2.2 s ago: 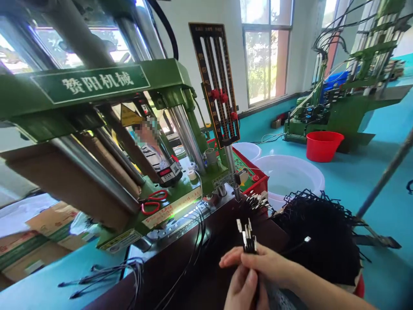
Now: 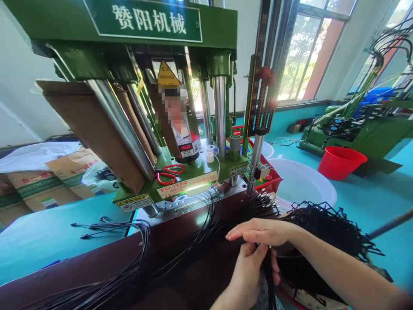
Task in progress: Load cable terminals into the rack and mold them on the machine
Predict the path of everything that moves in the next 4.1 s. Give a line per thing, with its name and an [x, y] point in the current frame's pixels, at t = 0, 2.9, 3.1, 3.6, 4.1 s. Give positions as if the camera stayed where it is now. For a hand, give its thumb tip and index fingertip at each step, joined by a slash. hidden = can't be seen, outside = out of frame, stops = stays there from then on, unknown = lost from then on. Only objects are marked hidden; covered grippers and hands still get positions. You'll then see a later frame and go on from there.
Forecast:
black cable bunch with silver terminals: [267, 263] [246, 250] [245, 253] stops
left hand: [265, 239]/[274, 251] [253, 231]/[249, 236] [250, 232]/[248, 237] [247, 223]/[244, 232] [240, 222]/[239, 231]
right hand: [243, 234]/[228, 238] [258, 225]/[249, 216] [254, 229]/[247, 217] [257, 227]/[249, 217] [254, 231]/[244, 220]

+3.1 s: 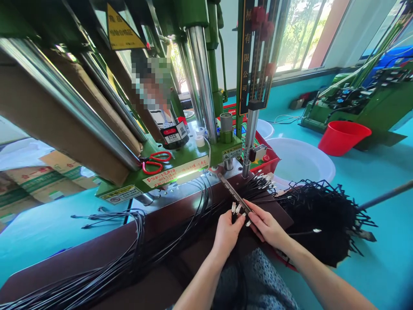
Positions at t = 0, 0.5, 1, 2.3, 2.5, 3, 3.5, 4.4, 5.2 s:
black cable bunch with silver terminals: [239, 234] [238, 232] [237, 234] [233, 234] [234, 235] [233, 238] [236, 233] [245, 234] [236, 218]
metal terminal rack bar: [239, 199] [240, 199] [235, 202] [235, 202] [234, 204] [232, 208] [237, 205] [252, 205] [235, 192]
left hand: [245, 215]/[243, 220] [241, 207]/[239, 215] [234, 206]/[234, 215] [217, 201]/[222, 207] [226, 204]/[227, 212] [227, 205]/[224, 217] [220, 202]/[223, 213] [230, 212]/[229, 216] [222, 215]/[228, 209]
right hand: [249, 212]/[243, 200] [252, 210]/[244, 200] [249, 214]/[240, 203] [250, 214]/[241, 205] [250, 215]/[241, 205] [249, 219]/[240, 208] [255, 216]/[244, 206] [273, 216]/[262, 205] [252, 197]/[242, 191]

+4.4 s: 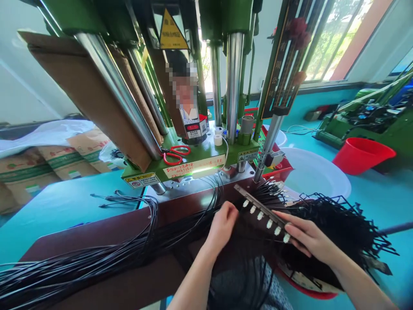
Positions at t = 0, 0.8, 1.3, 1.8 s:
black cable bunch with silver terminals: [254, 237] [246, 220] [218, 216] [219, 207]
metal terminal rack bar: [263, 209] [246, 195] [217, 195] [220, 190]
black cable bunch with molded plugs: [217, 195] [217, 195] [217, 195] [217, 184]
left hand: [242, 213]/[240, 217] [233, 215]/[239, 209] [202, 206]/[200, 202] [216, 172]/[218, 171]
right hand: [286, 224]/[273, 211] [264, 202]/[254, 194] [235, 190]/[227, 191] [229, 185]/[224, 186]

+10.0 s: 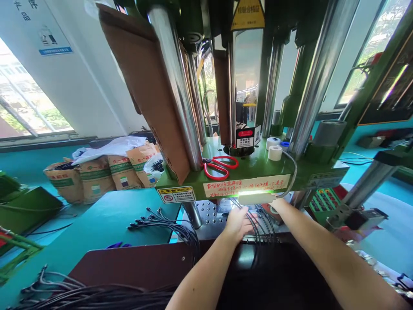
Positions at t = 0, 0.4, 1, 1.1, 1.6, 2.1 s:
left hand: [247, 207]/[249, 209] [228, 207]/[228, 199] [234, 200]/[233, 200] [233, 202]/[234, 202] [240, 199]/[240, 199] [239, 200]/[241, 200]

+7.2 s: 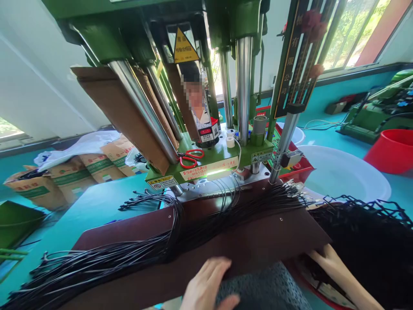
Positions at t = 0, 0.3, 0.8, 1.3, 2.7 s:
thick bunch of black cables with silver terminals: hidden hidden [265, 198] [279, 199] [301, 209]
right hand: [304, 244]/[301, 235] [316, 255]/[308, 236] [319, 284]/[301, 259] [303, 201]/[291, 189] [313, 199]/[293, 197]

